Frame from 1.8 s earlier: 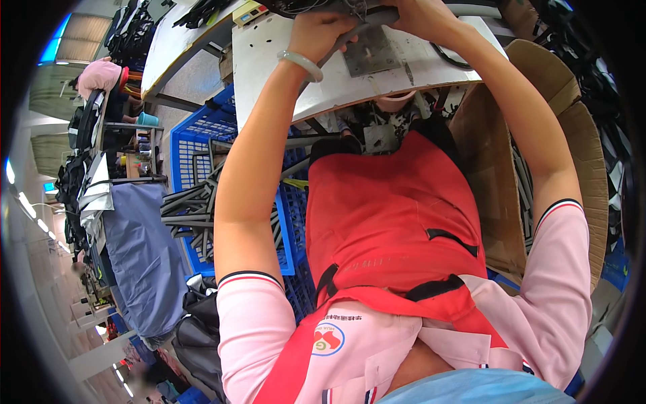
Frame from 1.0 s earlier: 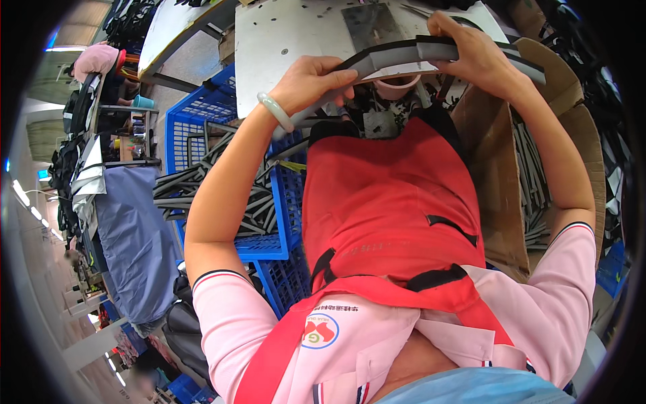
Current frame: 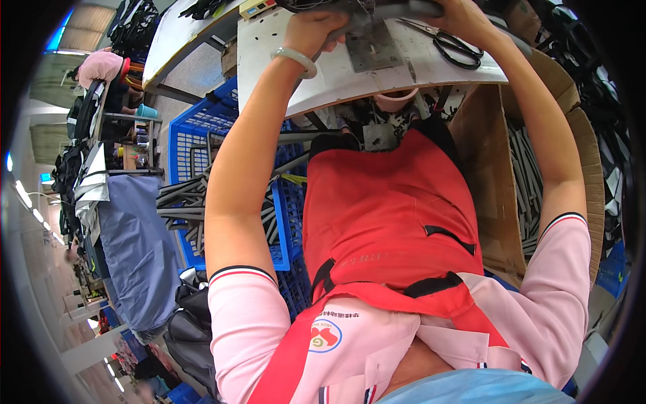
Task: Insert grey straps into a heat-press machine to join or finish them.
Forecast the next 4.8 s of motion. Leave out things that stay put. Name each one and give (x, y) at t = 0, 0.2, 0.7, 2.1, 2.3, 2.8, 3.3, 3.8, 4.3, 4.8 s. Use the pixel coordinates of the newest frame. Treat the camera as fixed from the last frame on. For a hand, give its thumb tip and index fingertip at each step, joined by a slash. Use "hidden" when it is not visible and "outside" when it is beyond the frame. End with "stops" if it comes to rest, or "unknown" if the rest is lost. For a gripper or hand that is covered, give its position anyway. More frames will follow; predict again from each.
long chain of linked grey straps: (348, 16) (319, 73) (358, 88) (375, 90) (337, 124) (378, 49) (378, 29) (373, 22) (315, 47) (337, 131)
bundle of cut grey straps: (464, 15) (461, 54) (452, 57) (421, 118) (411, 103) (469, 46) (469, 30) (468, 25) (480, 26) (414, 104)
left hand: (344, 19)/(347, 20) (344, 39)/(343, 37) (357, 95)/(354, 102) (403, 60)/(393, 59) (380, 63)/(379, 69) (364, 52)/(362, 53) (364, 29)/(361, 28) (357, 20)/(362, 21) (326, 4)/(334, 7) (388, 67)/(384, 66)
right hand: (427, 22)/(433, 4) (428, 53)/(416, 32) (442, 70)/(435, 39) (379, 133)/(366, 123) (377, 108)/(363, 94) (454, 50)/(450, 8) (451, 41)/(450, 6) (447, 40)/(448, 4) (462, 35)/(465, 8) (374, 120)/(364, 108)

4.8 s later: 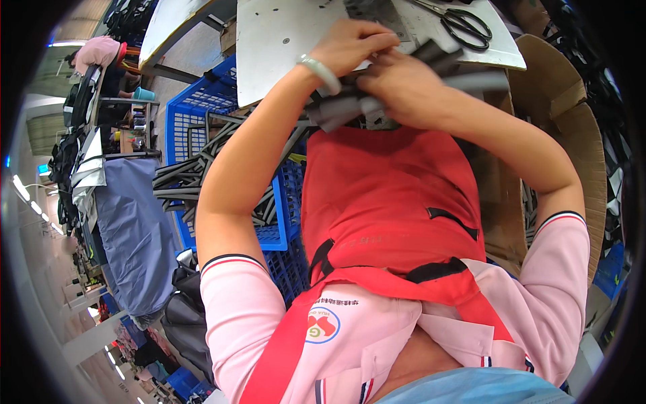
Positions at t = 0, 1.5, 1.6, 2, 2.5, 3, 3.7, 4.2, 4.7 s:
long chain of linked grey straps: (338, 106) outside outside outside (319, 55) (298, 54) (297, 52) (381, 148) (399, 164)
bundle of cut grey straps: (419, 81) (495, 16) (499, 17) (505, 28) (485, 105) (558, 155) (512, 166) hidden hidden
left hand: (393, 42)/(388, 42) outside/(344, 0) outside outside (311, 45)/(311, 49) (297, 47)/(297, 49) (293, 47)/(291, 49) (444, 132)/(444, 131) (386, 169)/(387, 163)
right hand: (377, 96)/(367, 83) (471, 9)/outside (472, 8)/outside (476, 12)/outside (483, 97)/(465, 88) (562, 142)/(556, 126) (513, 175)/(519, 164) (469, 160)/(466, 132) (513, 118)/(522, 96)

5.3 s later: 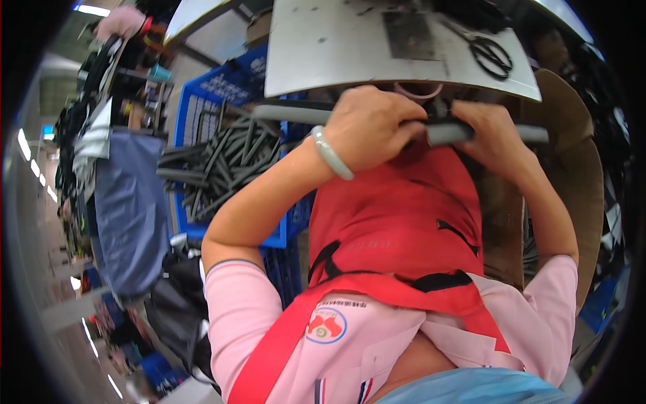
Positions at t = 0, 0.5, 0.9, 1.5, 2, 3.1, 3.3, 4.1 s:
long chain of linked grey straps: (419, 131) (424, 30) (416, 16) (429, 89) (423, 42) (371, 8) (378, 82) (415, 32)
bundle of cut grey straps: hidden hidden hidden (437, 108) (504, 63) (495, 22) (451, 91) (494, 42)
left hand: (421, 131)/(419, 116) (418, 28)/(413, 29) (410, 11)/(407, 15) (453, 62)/(444, 60) (416, 37)/(410, 39) outside/(383, 3) (411, 34)/(403, 34) (405, 29)/(397, 26)
right hand: (461, 134)/(459, 114) (456, 43)/(451, 18) (449, 25)/(444, 7) (384, 132)/(383, 124) (473, 60)/(474, 31) (499, 41)/(493, 13) (427, 96)/(419, 79) (470, 50)/(474, 16)

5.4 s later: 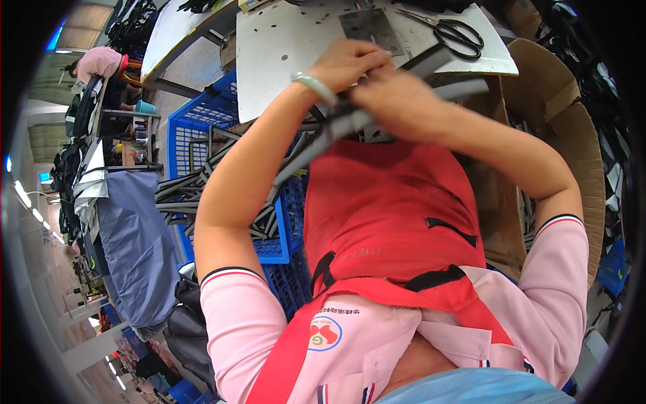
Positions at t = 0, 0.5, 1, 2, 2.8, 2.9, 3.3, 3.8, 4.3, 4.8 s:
long chain of linked grey straps: (333, 129) (379, 31) (380, 20) (350, 10) (350, 117) (362, 103) (364, 33) (362, 16) (341, 12) (343, 151)
bundle of cut grey straps: (414, 91) (466, 29) (463, 17) (475, 13) (436, 74) (456, 64) (477, 39) (475, 24) (474, 23) (424, 99)
left hand: (391, 58)/(386, 61) (365, 33)/(360, 31) (366, 19)/(360, 16) (340, 7)/(339, 9) (356, 106)/(355, 111) (352, 104)/(354, 112) (342, 35)/(336, 35) (343, 17)/(341, 22) (325, 11)/(327, 23) (393, 72)/(390, 73)
right hand: (375, 107)/(365, 97) (448, 38)/(447, 2) (445, 28)/outside (454, 9)/outside (434, 94)/(421, 61) (455, 82)/(444, 44) (458, 44)/(448, 17) (455, 29)/(453, 12) (459, 24)/(456, 3) (389, 121)/(380, 111)

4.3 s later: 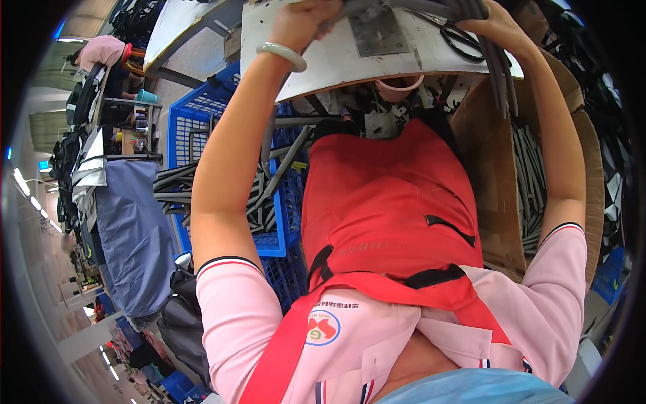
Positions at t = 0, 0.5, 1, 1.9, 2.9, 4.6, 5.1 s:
long chain of linked grey straps: (348, 8) (344, 145) (376, 49) (373, 11) (302, 62) (304, 129) (376, 145)
bundle of cut grey straps: (480, 25) (427, 97) (488, 54) (487, 25) (549, 160) hidden hidden
left hand: (332, 6)/(334, 18) (397, 69)/(395, 70) (360, 50)/(355, 51) (353, 9)/(353, 5) (306, 52)/(301, 54) (350, 55)/(354, 62) (422, 142)/(413, 136)
right hand: (465, 25)/(463, 4) (391, 117)/(382, 107) (472, 58)/(463, 38) (465, 18)/(454, 1) (543, 161)/(555, 155) (405, 170)/(399, 156) (435, 145)/(427, 134)

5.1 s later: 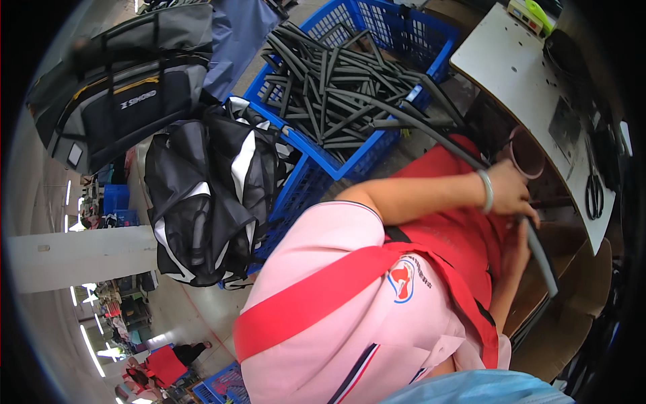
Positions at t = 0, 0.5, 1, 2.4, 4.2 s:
long chain of linked grey straps: (495, 182) (505, 226) (566, 177) (527, 107) (559, 82)
bundle of cut grey straps: hidden hidden hidden (588, 183) (617, 178)
left hand: (524, 214)/(519, 204) (515, 229)/(514, 228) (571, 170)/(568, 161) (568, 108)/(562, 103) (574, 93)/(573, 95)
right hand: (522, 225)/(522, 212) (523, 252)/(543, 228) (573, 204)/(581, 190) (572, 163)/(577, 148) (609, 194)/(619, 177)

